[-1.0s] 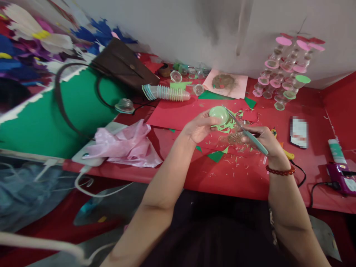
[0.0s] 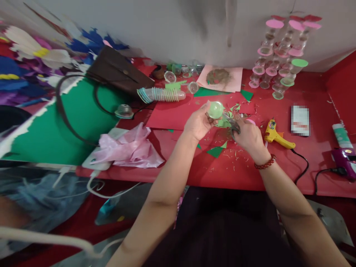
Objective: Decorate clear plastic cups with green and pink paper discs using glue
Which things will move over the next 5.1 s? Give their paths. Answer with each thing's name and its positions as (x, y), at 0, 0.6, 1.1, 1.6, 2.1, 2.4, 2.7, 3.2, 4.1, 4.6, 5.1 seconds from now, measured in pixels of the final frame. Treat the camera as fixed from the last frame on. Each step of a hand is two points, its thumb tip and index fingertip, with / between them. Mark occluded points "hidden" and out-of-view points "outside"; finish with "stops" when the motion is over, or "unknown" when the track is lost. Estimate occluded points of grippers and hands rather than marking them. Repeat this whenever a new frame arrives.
teal-handled scissors: (233, 124) (239, 133) stops
clear plastic cup: (215, 112) (230, 117) (231, 118) (229, 120) (229, 118) (231, 119) (226, 116) stops
light green paper disc: (215, 110) (231, 115) (232, 116) (229, 119) (229, 117) (231, 118) (229, 116) (231, 115) (229, 112) stops
left hand: (212, 100)/(214, 106) (232, 120)/(226, 110) (230, 114)/(227, 113) (226, 115)/(224, 118) (225, 111)/(224, 116) (233, 117)/(228, 108) (225, 110)/(227, 111) (222, 112)/(227, 107) (223, 111)/(227, 108) (222, 112)/(227, 107) (225, 111)/(229, 109)
right hand: (236, 130)/(235, 121) (236, 119)/(232, 119) (237, 118)/(235, 120) (233, 117)/(235, 122) (235, 118)/(236, 120) (237, 119)/(237, 119) (238, 113)/(237, 118) (225, 124)/(232, 104) (229, 119)/(226, 111) (235, 116)/(229, 113) (239, 116)/(232, 114)

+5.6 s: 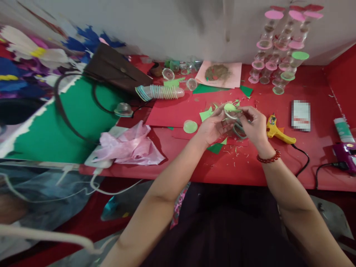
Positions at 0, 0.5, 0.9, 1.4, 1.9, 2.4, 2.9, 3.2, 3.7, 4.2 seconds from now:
clear plastic cup: (230, 114) (228, 116) (225, 116) (226, 116) (227, 117) (230, 118) (228, 117) (222, 111) (222, 112) (225, 115)
light green paper disc: (230, 108) (234, 108) (230, 110) (230, 110) (234, 112) (237, 110) (235, 114) (224, 105) (224, 105) (227, 109)
left hand: (227, 112)/(227, 102) (228, 113)/(227, 103) (232, 118)/(226, 107) (232, 117)/(227, 105) (233, 118)/(230, 107) (234, 119)/(230, 109) (228, 117)/(225, 108) (219, 110)/(217, 100) (218, 107)/(218, 106) (225, 109)/(222, 112)
right hand: (238, 114)/(234, 112) (236, 110)/(239, 117) (230, 118)/(227, 117) (231, 115)/(229, 120) (232, 116)/(233, 121) (236, 111)/(236, 118) (247, 104)/(243, 115) (246, 105)/(241, 113) (234, 120)/(228, 122) (230, 118)/(228, 115)

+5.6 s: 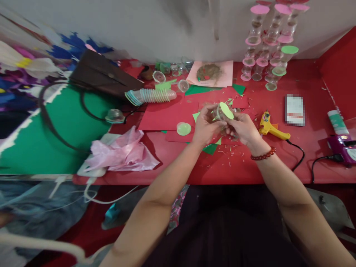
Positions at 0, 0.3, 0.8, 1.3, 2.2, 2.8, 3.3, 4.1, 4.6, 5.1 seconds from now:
clear plastic cup: (221, 113) (220, 113) (217, 112) (217, 112) (219, 115) (218, 113) (217, 113) (218, 114) (220, 112) (214, 107)
light green paper disc: (226, 111) (227, 111) (222, 108) (220, 108) (229, 107) (228, 108) (226, 107) (225, 107) (233, 100) hidden
left hand: (228, 124)/(217, 107) (227, 124)/(220, 106) (223, 119)/(215, 104) (216, 110)/(216, 108) (223, 116)/(222, 109) (221, 115)/(219, 106) (220, 116)/(218, 106) (220, 118)/(218, 105) (219, 111)/(218, 101) (212, 110)/(212, 101)
right hand: (217, 116)/(224, 121) (224, 121)/(225, 123) (223, 116)/(228, 121) (219, 119)/(216, 121) (223, 115)/(224, 119) (221, 119)/(221, 120) (225, 117)/(220, 122) (226, 118)/(220, 124) (232, 115)/(231, 120) (228, 113)/(226, 114)

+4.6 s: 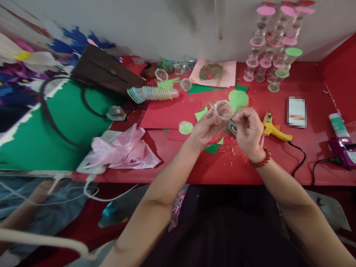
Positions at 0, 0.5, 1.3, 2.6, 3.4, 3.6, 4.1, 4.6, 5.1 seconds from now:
clear plastic cup: (223, 112) (217, 106) (228, 116) (224, 116) (211, 119) (212, 116) (222, 118) (217, 123) (221, 123)
light green paper disc: (238, 100) hidden hidden hidden (241, 125) hidden hidden hidden hidden
left hand: (223, 111)/(222, 101) (216, 109)/(216, 101) (235, 129)/(229, 110) (227, 123)/(227, 111) (212, 108)/(215, 116) (214, 105)/(215, 113) (219, 109)/(222, 116) (219, 111)/(219, 120) (224, 110)/(222, 120)
right hand: (237, 115)/(236, 120) (232, 113)/(229, 114) (233, 118)/(231, 118) (233, 120)/(230, 123) (232, 107)/(235, 117) (225, 121)/(223, 123) (225, 123)/(223, 127) (231, 115)/(231, 121) (220, 122)/(229, 124)

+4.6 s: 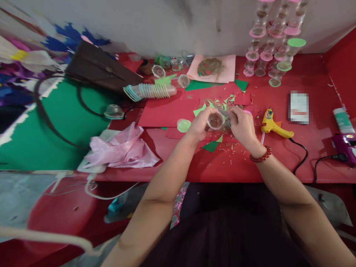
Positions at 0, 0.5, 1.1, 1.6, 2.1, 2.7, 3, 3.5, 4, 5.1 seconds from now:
clear plastic cup: (215, 120) (220, 120) (219, 121) (215, 109) (226, 114) (221, 114) (221, 114) (220, 115) (221, 116) (220, 120)
left hand: (218, 108)/(217, 117) (222, 107)/(220, 117) (221, 106)/(219, 118) (208, 92)/(218, 103) unknown
right hand: (230, 112)/(230, 118) (219, 119)/(227, 122) (226, 123)/(222, 124) (218, 113)/(221, 104) (217, 121)/(217, 103) (220, 123)/(213, 104) (217, 123)/(214, 105) (216, 125)/(214, 108) (222, 107)/(219, 112) (223, 106)/(217, 120)

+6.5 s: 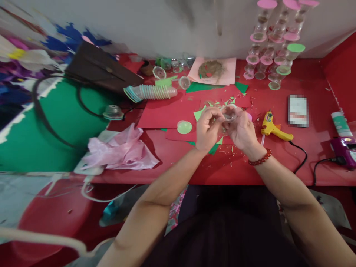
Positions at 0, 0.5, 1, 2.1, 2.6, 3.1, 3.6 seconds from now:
clear plastic cup: (229, 115) (232, 112) (229, 110) (228, 119) (224, 117) (219, 117) (217, 116)
left hand: (224, 116)/(222, 120) (219, 113)/(215, 110) (228, 116)/(230, 103) (233, 128)/(231, 111) (222, 110)/(226, 108) (212, 101)/(221, 112) (213, 96)/(219, 113)
right hand: (234, 103)/(228, 110) (240, 103)/(234, 107) (238, 105)/(228, 103) (237, 109)/(232, 112) (225, 116)/(229, 120) (226, 117)/(230, 124) (222, 113)/(229, 125)

